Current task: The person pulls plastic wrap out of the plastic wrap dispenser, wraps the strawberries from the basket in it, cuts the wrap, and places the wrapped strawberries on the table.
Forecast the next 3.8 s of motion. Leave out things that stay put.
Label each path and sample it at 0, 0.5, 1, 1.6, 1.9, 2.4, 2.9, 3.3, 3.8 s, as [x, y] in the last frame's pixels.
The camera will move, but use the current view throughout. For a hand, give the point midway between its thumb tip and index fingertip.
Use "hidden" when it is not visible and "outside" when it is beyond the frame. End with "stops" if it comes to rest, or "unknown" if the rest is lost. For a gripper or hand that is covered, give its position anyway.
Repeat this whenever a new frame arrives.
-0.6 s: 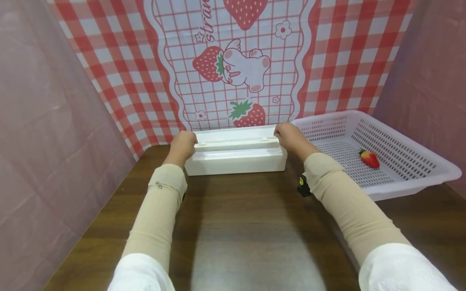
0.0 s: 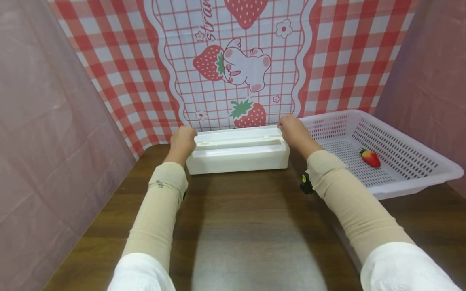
clear plastic wrap sheet: [237, 143] [238, 141] [238, 139] [238, 134] [238, 133] [239, 130] [239, 128] [238, 125] [238, 122]
left hand: [198, 139] [197, 135] [196, 132] [196, 124] [196, 121] [194, 116] [192, 111] [190, 106] [187, 100]
right hand: [284, 127] [287, 125] [289, 121] [291, 114] [291, 110] [291, 104] [291, 98] [292, 93] [293, 86]

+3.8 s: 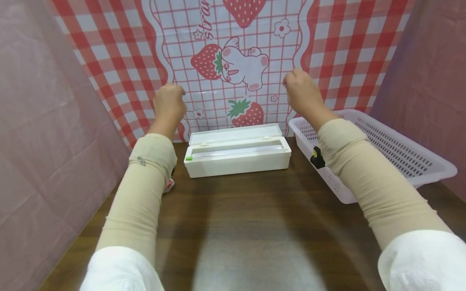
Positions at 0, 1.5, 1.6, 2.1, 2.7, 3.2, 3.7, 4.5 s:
clear plastic wrap sheet: [236, 121] [236, 112] [236, 111] [237, 108] [237, 104] [237, 102] [239, 113] [243, 153]
left hand: [185, 98] [182, 78] [182, 76] [181, 69] [179, 59] [178, 55] [176, 78] [184, 165]
right hand: [291, 85] [295, 65] [295, 64] [298, 57] [301, 48] [305, 44] [318, 65] [336, 137]

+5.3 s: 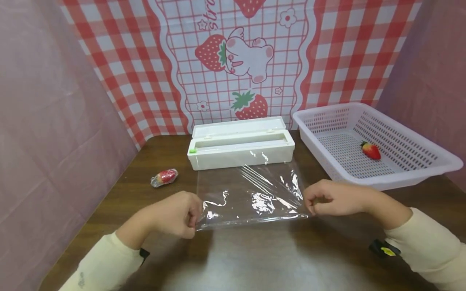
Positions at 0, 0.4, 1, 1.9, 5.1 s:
left hand: [194, 226] [198, 240] [211, 239] [248, 219] [253, 219]
right hand: [316, 211] [317, 231] [309, 226] [350, 141] unknown

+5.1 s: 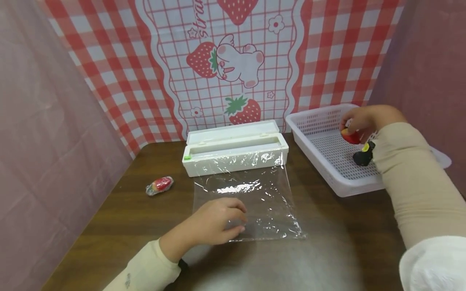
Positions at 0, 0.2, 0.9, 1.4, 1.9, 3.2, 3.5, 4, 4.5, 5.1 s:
red and yellow strawberry: hidden [347, 133] [322, 143] [295, 163] [264, 192] [248, 214] stops
left hand: [248, 224] [248, 225] [248, 225] [246, 225] [242, 224] [238, 220] [214, 239] [199, 242] [199, 227] [202, 208]

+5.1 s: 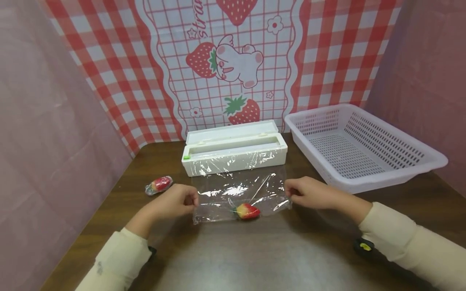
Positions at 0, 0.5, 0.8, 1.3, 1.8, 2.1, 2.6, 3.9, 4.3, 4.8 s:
clear plastic wrap sheet: [240, 192] [240, 192] [239, 192] [239, 189] [240, 185] [239, 183] [238, 180] [238, 172] stops
red and yellow strawberry: [247, 212] [247, 212] [247, 212] [248, 211] [250, 211] [249, 209] [247, 203] [244, 187] [242, 181] [242, 176]
left hand: [201, 207] [202, 216] [199, 218] [235, 209] [247, 212] [249, 209] [246, 197] [247, 188] [245, 176] [243, 173]
right hand: [295, 196] [293, 205] [300, 205] [271, 209] [260, 211] [260, 207] [259, 197] [253, 186] [253, 176] [251, 175]

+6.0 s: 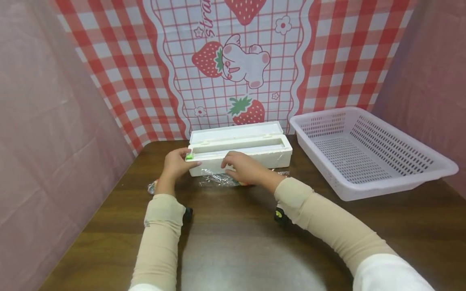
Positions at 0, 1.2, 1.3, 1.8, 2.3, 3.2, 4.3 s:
right hand: [228, 169] [194, 161] [195, 160] [199, 161] [202, 159] [210, 157] [215, 158]

